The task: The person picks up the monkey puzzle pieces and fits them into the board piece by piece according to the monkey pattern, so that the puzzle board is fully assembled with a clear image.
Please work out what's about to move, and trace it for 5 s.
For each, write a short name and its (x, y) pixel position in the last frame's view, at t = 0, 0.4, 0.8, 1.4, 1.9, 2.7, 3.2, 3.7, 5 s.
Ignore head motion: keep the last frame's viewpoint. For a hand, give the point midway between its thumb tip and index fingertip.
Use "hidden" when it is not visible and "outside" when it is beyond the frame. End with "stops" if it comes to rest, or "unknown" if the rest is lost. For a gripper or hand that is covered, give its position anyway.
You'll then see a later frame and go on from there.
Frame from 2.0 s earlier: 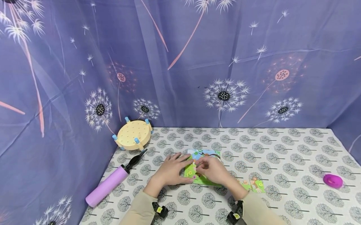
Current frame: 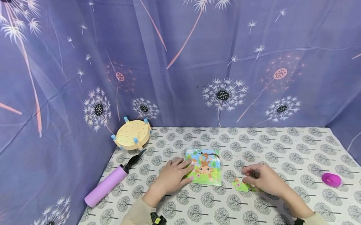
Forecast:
green puzzle piece with pink flower: (240, 185) (240, 185) (240, 185) (242, 185) (242, 186) (241, 187) (240, 187) (234, 181) (200, 173)
right hand: (243, 177) (243, 184) (243, 185) (245, 187) (246, 188) (245, 186) (245, 185) (241, 178) (206, 172)

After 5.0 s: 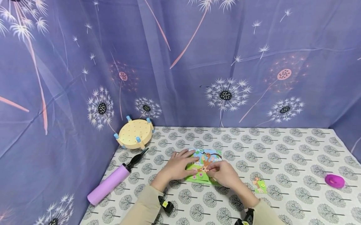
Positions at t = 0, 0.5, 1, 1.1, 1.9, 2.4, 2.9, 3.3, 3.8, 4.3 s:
green corner puzzle piece with monkey arm: (260, 186) (260, 186) (260, 185) (260, 185) (260, 184) (262, 187) (262, 188) (245, 179) (218, 175) (215, 176)
right hand: (208, 172) (212, 172) (233, 172) (240, 174) (258, 187) (259, 181) (263, 182) (248, 174) (223, 171) (217, 170)

